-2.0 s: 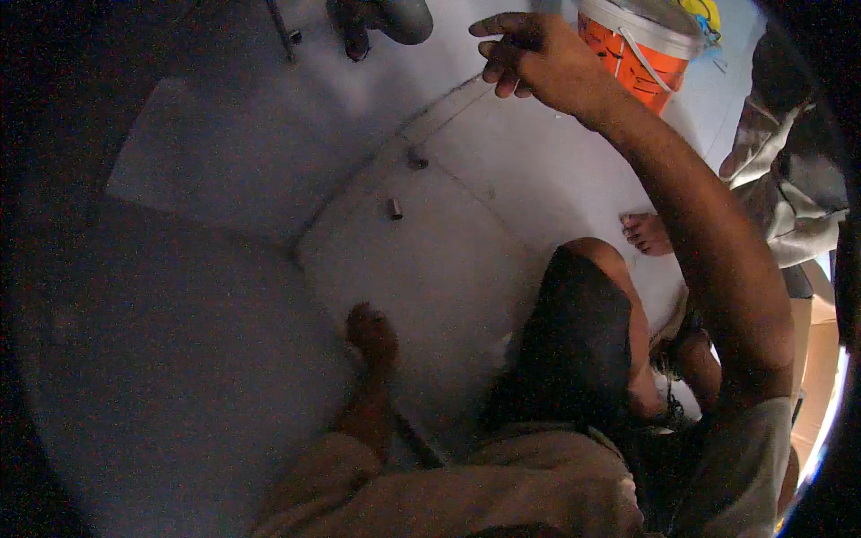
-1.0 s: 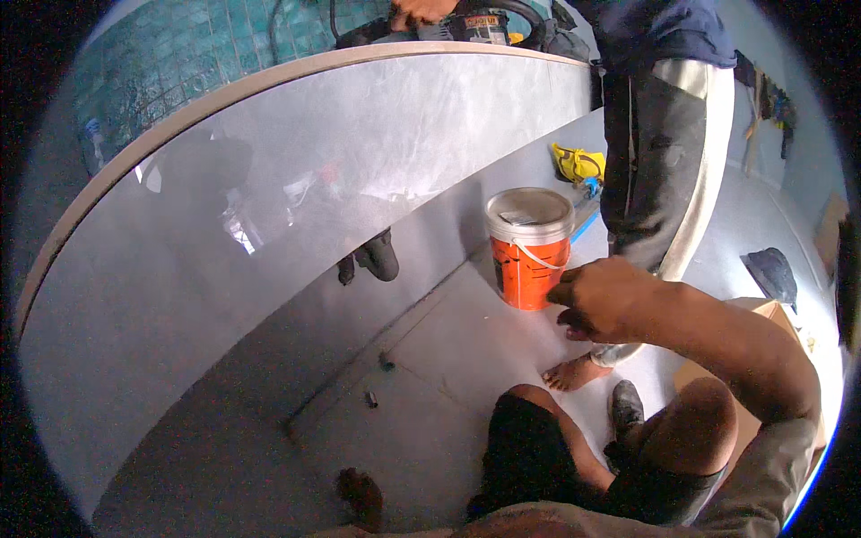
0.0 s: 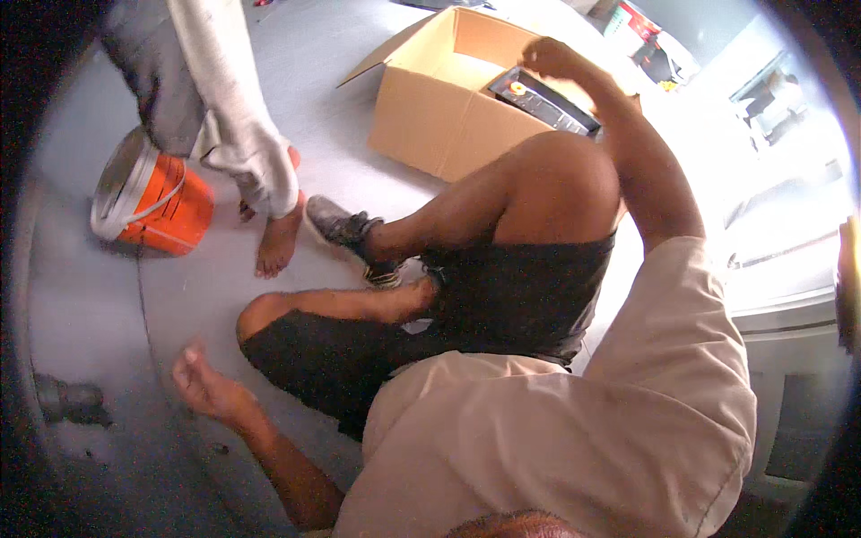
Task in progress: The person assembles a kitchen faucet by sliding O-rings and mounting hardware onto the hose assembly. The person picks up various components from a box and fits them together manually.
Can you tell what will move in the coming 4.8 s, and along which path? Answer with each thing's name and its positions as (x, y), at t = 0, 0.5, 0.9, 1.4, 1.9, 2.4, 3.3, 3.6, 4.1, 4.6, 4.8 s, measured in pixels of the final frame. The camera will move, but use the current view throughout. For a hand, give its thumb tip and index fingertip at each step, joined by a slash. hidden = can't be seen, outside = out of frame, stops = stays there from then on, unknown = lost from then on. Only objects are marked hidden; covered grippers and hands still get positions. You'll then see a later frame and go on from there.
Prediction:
black ring washer: hidden (482, 132) (482, 132) (482, 132) (488, 130) hidden hidden hidden (415, 136) (289, 200) (279, 205)
left hand: (187, 355)/(194, 348) (420, 196)/(421, 201) (497, 159)/(495, 177) (510, 139)/(505, 158) (519, 124)/(515, 144) (532, 103)/(529, 123) (538, 13)/outside (797, 280)/(794, 222) (721, 495)/(734, 464) (333, 416)/(299, 374) (239, 243)/(224, 222)
right hand: (530, 70)/(530, 66) (563, 158)/(565, 158) (562, 165)/(551, 155) (526, 167)/(500, 157) (479, 140)/(475, 140) (528, 187)/(504, 170) (527, 158)/(527, 146) (542, 108)/(544, 97) (440, 117)/(400, 113) (329, 172)/(264, 182) (314, 182)/(256, 186)

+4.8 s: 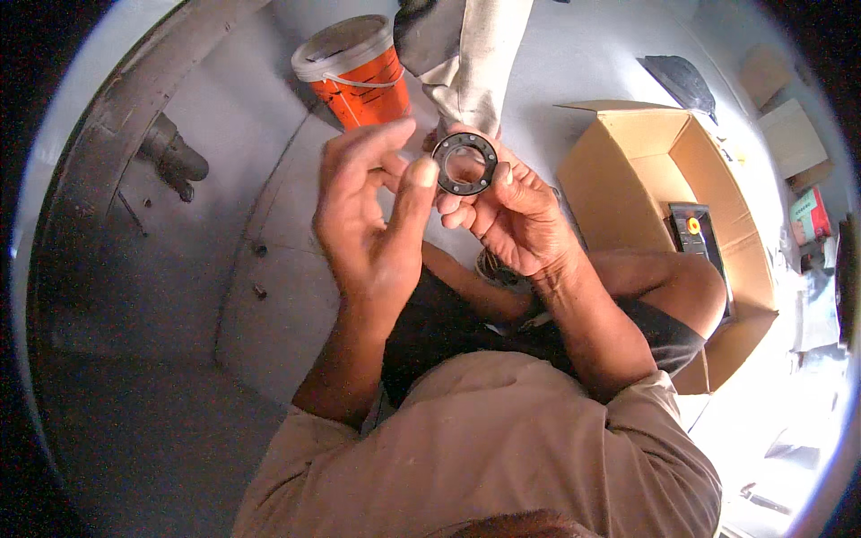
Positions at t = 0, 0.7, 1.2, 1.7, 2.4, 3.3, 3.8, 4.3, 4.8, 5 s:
black ring washer: (464, 163) (481, 202) (490, 224) (483, 220) (475, 220) (466, 216) (460, 226) (511, 230) (489, 213) (509, 222)
left hand: (403, 164)/(403, 136) (441, 195)/(454, 181) (461, 206)/(465, 201) (453, 203)/(463, 196) (440, 206)/(456, 197) (437, 210)/(449, 199) (455, 252)/(448, 201) (370, 262)/(364, 248) (248, 262)/(242, 259) (229, 260)/(219, 253)
right hand: (507, 168)/(453, 130) (466, 232)/(492, 193) (496, 236)/(545, 184) (505, 215)/(492, 223) (499, 218)/(481, 219) (480, 242)/(504, 198) (475, 236)/(495, 193) (528, 212)/(513, 216) (520, 203)/(501, 206) (537, 214)/(518, 220)

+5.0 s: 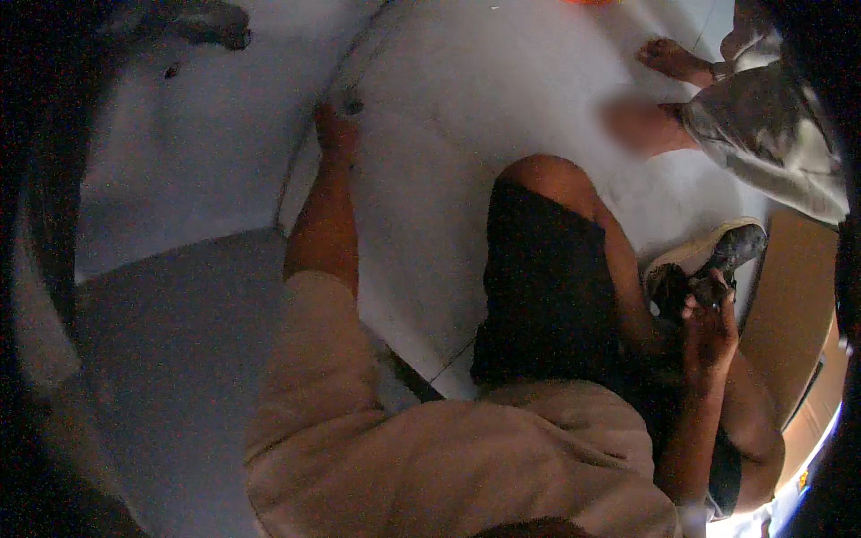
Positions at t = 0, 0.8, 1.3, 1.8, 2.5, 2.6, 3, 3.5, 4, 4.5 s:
black ring washer: (708, 292) (674, 321) (647, 310) (637, 350) (626, 312) (629, 303) (643, 306) (613, 283) (599, 296) (606, 281)
grey plastic flanged mounting sleeve: (352, 102) (415, 202) (451, 418) (508, 492) (534, 469) (535, 473) (546, 421) (550, 427) (529, 456) (542, 434)
left hand: (348, 111)/(337, 101) (360, 163)/(396, 153) (456, 458)/(497, 376) (493, 510)/(535, 480) (541, 481)/(565, 471) (542, 486)/(570, 476) (544, 448)/(585, 399) (552, 456)/(589, 400) (532, 477)/(581, 423) (542, 445)/(595, 392)
right hand: (731, 294)/(710, 268) (691, 396)/(688, 323) outside/(615, 434) outside (553, 498)/(590, 462) (559, 484)/(586, 454) (587, 474)/(641, 427) (559, 473)/(604, 409) (525, 486)/(580, 454) (541, 463)/(592, 416)

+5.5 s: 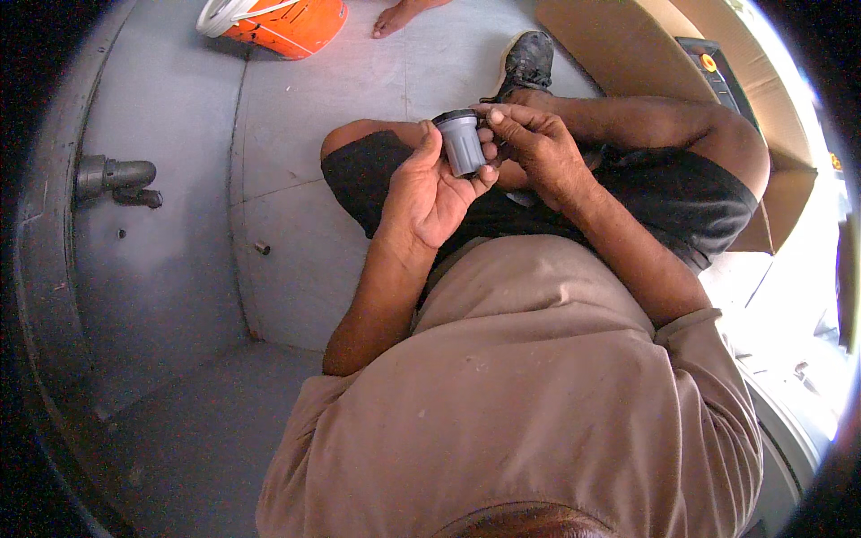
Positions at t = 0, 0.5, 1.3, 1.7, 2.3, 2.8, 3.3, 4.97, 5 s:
black ring washer: (457, 117) (517, 123) (406, 58) (406, 58) (431, 67) (442, 62) (421, 72) (664, 47) (668, 48)
grey plastic flanged mounting sleeve: (463, 147) (487, 162) (424, 91) (495, 88) (480, 88) (471, 72) (478, 100) hidden hidden
left hand: (422, 124)/(467, 119) (471, 140)/(493, 135) (398, 83)/(401, 88) (396, 68)/(381, 48) (429, 72)/(416, 53) (429, 50)/(443, 57) (410, 62)/(423, 69) (665, 24)/(668, 29) (669, 25)/(671, 29)
right hand: (492, 115)/(471, 120) (503, 139)/(492, 132) (407, 81)/(417, 79) (478, 87)/(497, 82) (473, 101)/(479, 80) (462, 75)/(478, 65) (468, 101)/(483, 87) (714, 62)/(693, 34) (716, 62)/(695, 33)

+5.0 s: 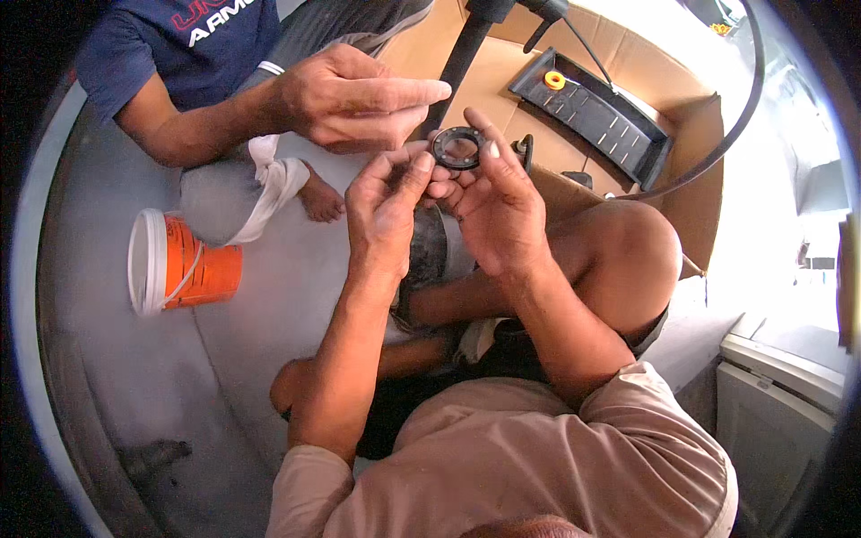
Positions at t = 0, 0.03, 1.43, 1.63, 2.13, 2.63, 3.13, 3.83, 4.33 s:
black ring washer: (457, 148) (460, 146) (544, 132) (558, 136) (571, 114) (587, 52) (541, 24) (543, 69) (587, 57)
black kitchen faucet with hoses: (484, 13) (484, 13) (479, 1) (478, 5) outside outside (452, 27) (494, 54) (551, 26)
left hand: (425, 156)/(435, 149) (428, 155)/(437, 148) (474, 10)/(484, 20) (474, 5)/(487, 18) (498, 10)/(490, 25) (476, 6)/(475, 16) (484, 14)/outside (544, 60)/outside (605, 31)/outside
right hand: (496, 143)/(464, 119) (497, 143)/(464, 118) (583, 126)/(556, 111) (600, 130)/(572, 113) (605, 107)/(598, 88) (629, 61)/(600, 20) (606, 23)/(557, 4) (553, 107)/(616, 14) (627, 83)/(646, 23)

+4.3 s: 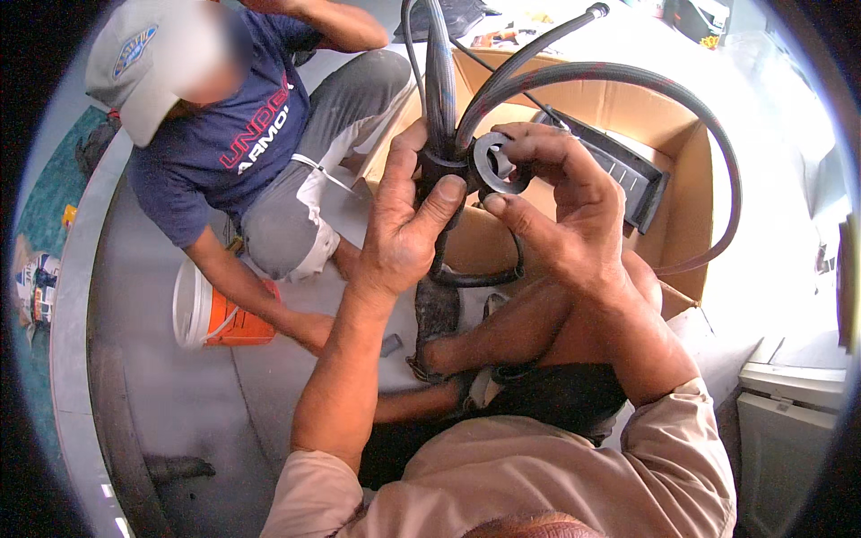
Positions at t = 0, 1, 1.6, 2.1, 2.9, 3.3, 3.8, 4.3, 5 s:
black ring washer: (500, 164) (504, 123) (481, 142) (481, 153) (473, 180) (471, 180) (458, 182) (456, 180) (503, 117)
black kitchen faucet with hoses: (443, 171) (446, 157) (430, 157) (429, 167) (449, 167) (448, 169) (428, 178) (435, 183) (452, 158)
left hand: (463, 173)/(446, 119) (425, 141)/(445, 110) (432, 151)/(433, 111) (452, 168)/(428, 107) (455, 184)/(443, 107) (456, 196)/(454, 118) (441, 192)/(420, 141) (452, 190)/(431, 149) (466, 161)/(450, 114)
right hand: (496, 198)/(507, 140) (534, 117)/(501, 108) (479, 179)/(492, 106) (479, 188)/(480, 121) (463, 213)/(488, 136) (463, 205)/(481, 143) (456, 211)/(467, 148) (470, 206)/(468, 189) (474, 124)/(510, 113)

